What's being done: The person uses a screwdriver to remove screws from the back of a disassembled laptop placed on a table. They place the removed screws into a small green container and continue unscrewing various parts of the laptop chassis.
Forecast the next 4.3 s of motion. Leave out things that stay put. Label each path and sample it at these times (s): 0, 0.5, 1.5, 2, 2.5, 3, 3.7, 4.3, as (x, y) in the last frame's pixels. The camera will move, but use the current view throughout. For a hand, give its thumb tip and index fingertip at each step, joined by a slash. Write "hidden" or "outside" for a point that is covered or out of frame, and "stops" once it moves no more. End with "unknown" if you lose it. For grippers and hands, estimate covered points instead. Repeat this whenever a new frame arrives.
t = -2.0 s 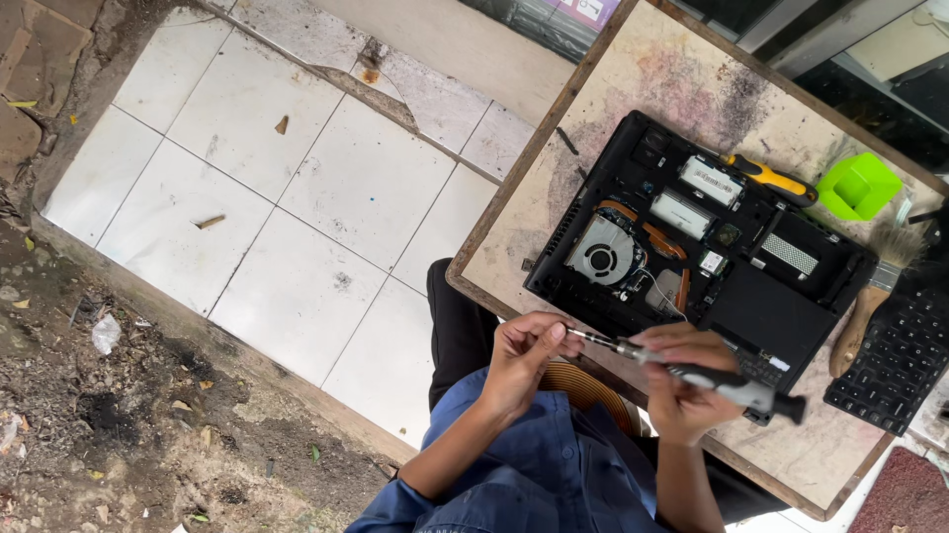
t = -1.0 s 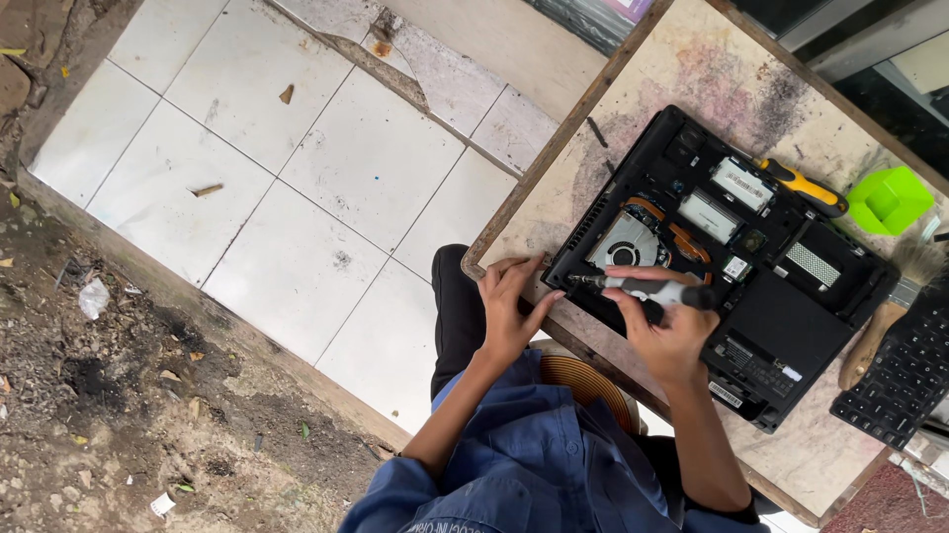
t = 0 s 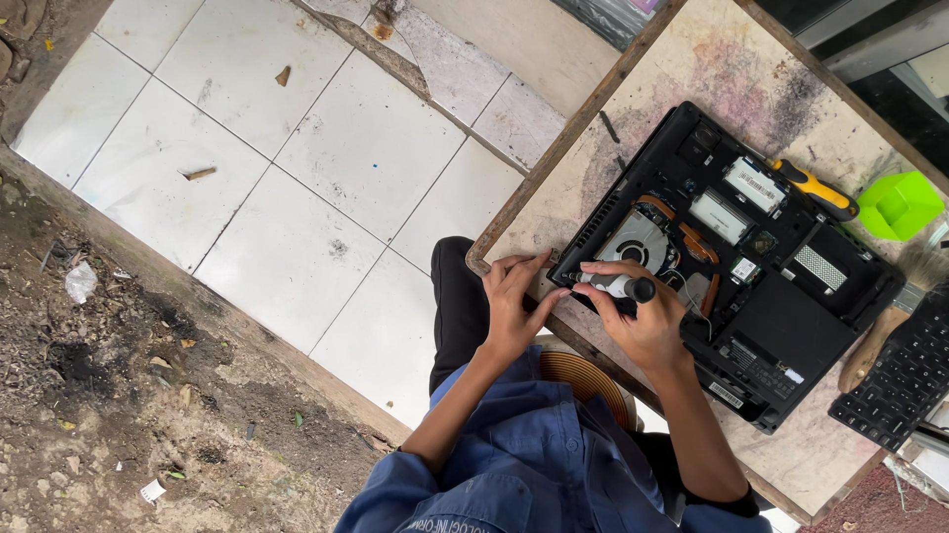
gray and black precision screwdriver: (621, 286) (620, 291) (586, 269) (584, 271) (568, 248) (556, 231) (659, 306) (678, 368)
left hand: (567, 290)/(547, 248) (567, 292)/(548, 251) (531, 282)/(533, 245) (595, 287)/(589, 268) (559, 248)/(587, 225) (570, 284)/(555, 282) (560, 311)/(550, 285) (566, 338)/(573, 332)
right hand: (575, 279)/(595, 271) (577, 285)/(594, 274) (560, 267)/(582, 271) (563, 265)/(574, 270) (562, 268)/(562, 255) (535, 248)/(559, 256) (618, 293)/(624, 296) (640, 346)/(646, 348)

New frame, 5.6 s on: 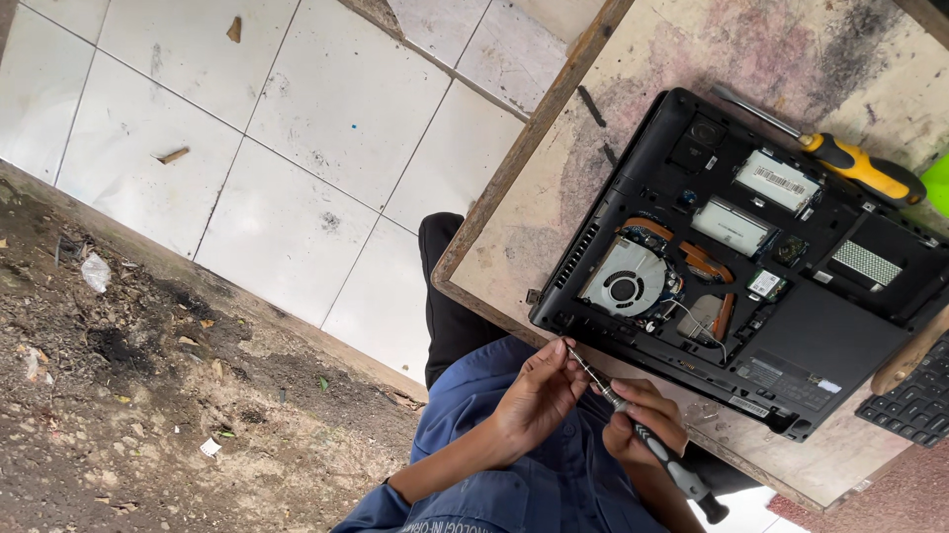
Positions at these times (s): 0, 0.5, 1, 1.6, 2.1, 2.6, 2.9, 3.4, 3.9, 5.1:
gray and black precision screwdriver: (652, 441) (623, 440) (614, 426) (594, 423) (595, 419) (595, 400) (574, 366) (600, 334) (579, 284) (636, 383)
black disassembled laptop: (746, 266) (746, 266) (746, 266) (746, 266) (746, 266) (746, 266) (746, 266) (746, 266) (746, 266) (763, 283)
left hand: (565, 345)/(572, 347) (553, 347)/(575, 340) (540, 328)/(532, 309) (541, 329)/(534, 309) (541, 329)/(534, 309) (540, 329)/(534, 310) (539, 326)/(532, 303) (536, 327)/(535, 306) (569, 346)/(531, 306) (584, 324)/(608, 220)
right hand: (620, 417)/(638, 410) (586, 417)/(604, 412) (573, 401)/(597, 394) (560, 389)/(570, 384) (561, 382)/(571, 378) (584, 376)/(550, 360) (539, 355)/(560, 355) (557, 343)/(562, 338) (543, 317)/(572, 325) (589, 351)/(588, 335)

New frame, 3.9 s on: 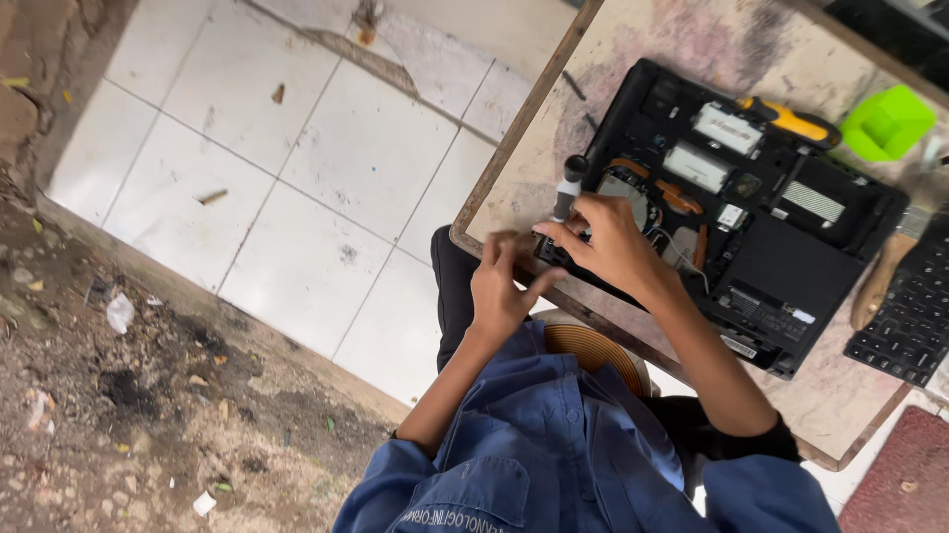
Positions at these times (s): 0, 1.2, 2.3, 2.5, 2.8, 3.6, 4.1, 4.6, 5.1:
gray and black precision screwdriver: (566, 197) (618, 269) (580, 148) (582, 147) (579, 152) (553, 143) (508, 132) (582, 153) (587, 164)
left hand: (564, 263)/(530, 235) (577, 263)/(587, 160) (538, 187)/(541, 164) (536, 183)/(540, 165) (534, 182)/(540, 165) (543, 172)/(543, 158) (534, 177)/(540, 167) (511, 180)/(515, 170) (563, 179)/(560, 168)
right hand: (540, 227)/(563, 236) (578, 245)/(576, 231) (558, 165)/(555, 170) (555, 167)/(550, 167) (551, 170)/(546, 166) (523, 167)/(545, 152) (501, 149)/(494, 137) (557, 162)/(558, 151) (553, 168)/(574, 159)

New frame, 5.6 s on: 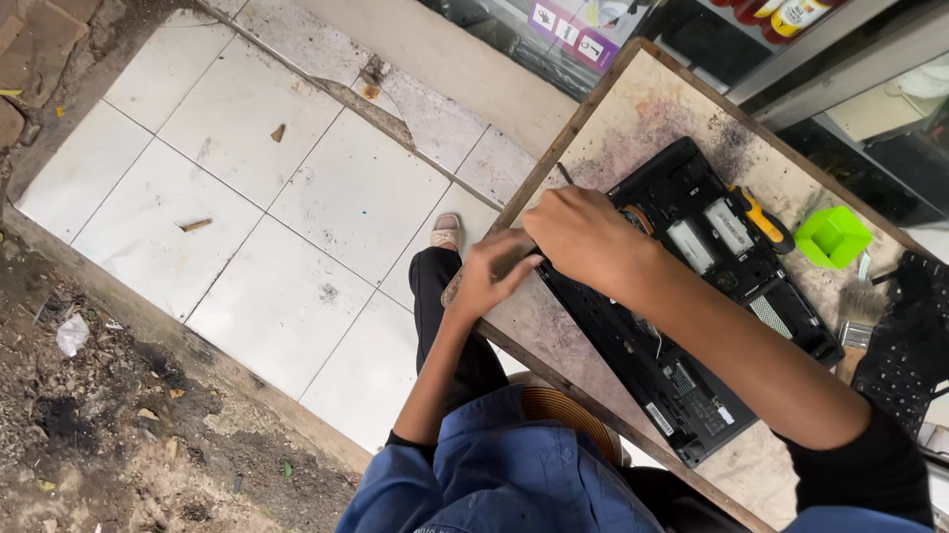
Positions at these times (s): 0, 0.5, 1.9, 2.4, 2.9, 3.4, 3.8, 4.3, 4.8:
gray and black precision screwdriver: hidden hidden hidden hidden (581, 253) (646, 324) (665, 364) (671, 385) (674, 413)
left hand: (543, 255)/(545, 242) (482, 233)/(489, 223) (527, 256)/(521, 199) (529, 266)/(532, 215) (509, 244)/(502, 216) (519, 274)/(546, 270) (578, 301)/(590, 287) (585, 317)/(596, 302) (600, 339)/(609, 313)
right hand: (550, 233)/(553, 240) (537, 239)/(535, 245) (523, 237)/(523, 234) (537, 238)/(532, 241) (601, 244)/(612, 266) (650, 337)/(652, 327) (658, 370)/(667, 362) (664, 389)/(676, 380) (654, 415)/(679, 400)

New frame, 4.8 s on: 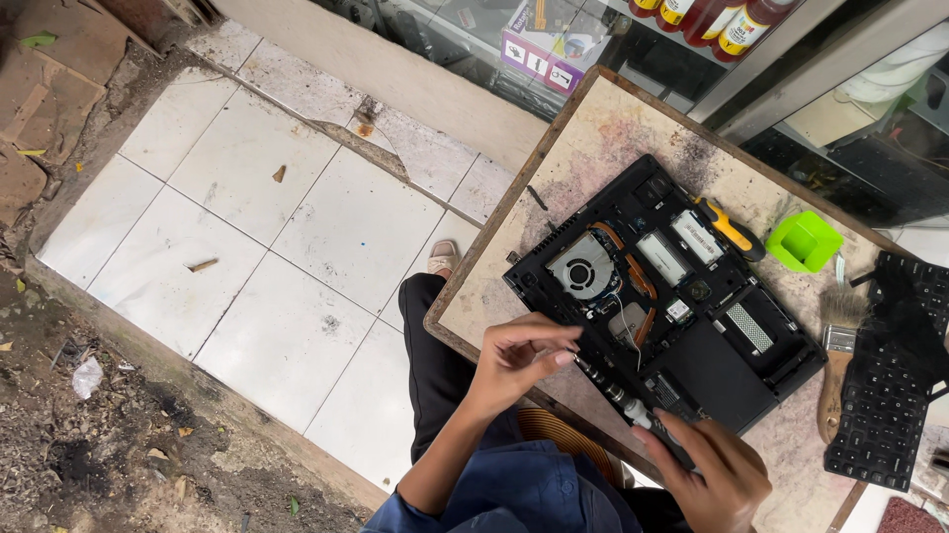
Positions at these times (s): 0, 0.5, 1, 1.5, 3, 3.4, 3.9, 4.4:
gray and black precision screwdriver: (655, 429) (641, 448) (593, 438) (595, 423) (620, 329) (618, 319) (617, 319) (625, 298)
left hand: (570, 357)/(577, 332) (586, 398)/(593, 352) (539, 376)/(542, 355) (526, 329)/(532, 326) (525, 285)/(507, 263) (526, 283)/(505, 263) (524, 286)/(509, 267) (520, 287)/(508, 270)
right hand: (636, 432)/(659, 416) (624, 449)/(647, 435) (588, 434)/(587, 431) (588, 421)/(590, 413) (612, 332)/(621, 321) (611, 318)/(624, 311) (611, 324)/(618, 307) (634, 306)/(632, 292)

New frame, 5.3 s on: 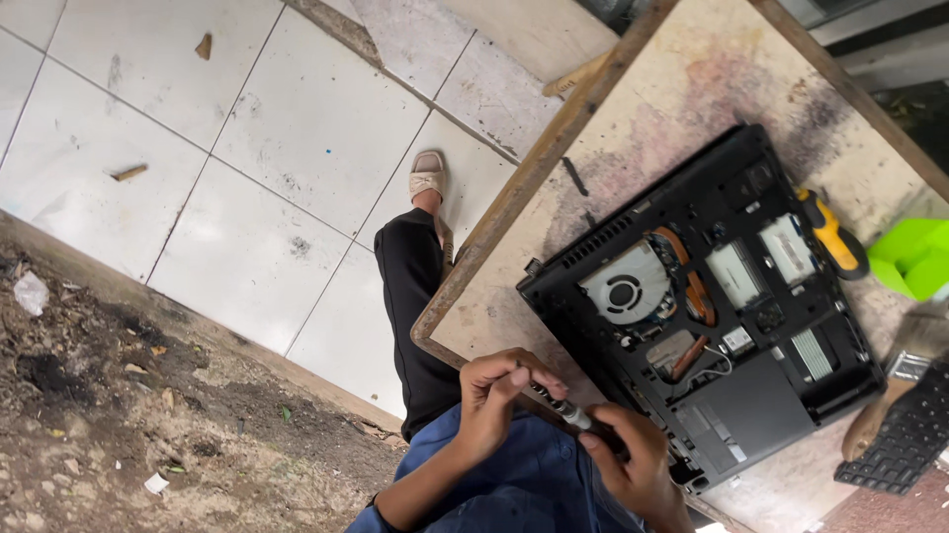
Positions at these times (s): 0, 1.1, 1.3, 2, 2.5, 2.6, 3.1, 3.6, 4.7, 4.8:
gray and black precision screwdriver: (590, 425) (623, 427) (584, 419) (532, 375) outside outside (843, 491) (868, 522) (587, 289) (569, 271)
black disassembled laptop: (709, 315) (709, 315) (709, 315) (709, 315) (711, 327) (711, 324) (718, 329) (730, 335) (690, 306) (690, 306)
left hand: (529, 366)/(554, 385) (534, 375)/(501, 287) (438, 358)/(464, 288) (438, 324)/(459, 283) (556, 337)/(539, 293) (555, 331)/(537, 289) (559, 316)/(537, 278) (561, 328)/(535, 280) (544, 308)/(529, 276) (545, 305)/(525, 272)
right hand: (588, 434)/(583, 415) (621, 440)/(624, 420) (569, 423)/(576, 411) (527, 367)/(531, 368) (947, 283)/outside outside (818, 477)/(789, 466) (851, 504)/(893, 489) (567, 320)/(585, 277) (558, 317)/(564, 264)

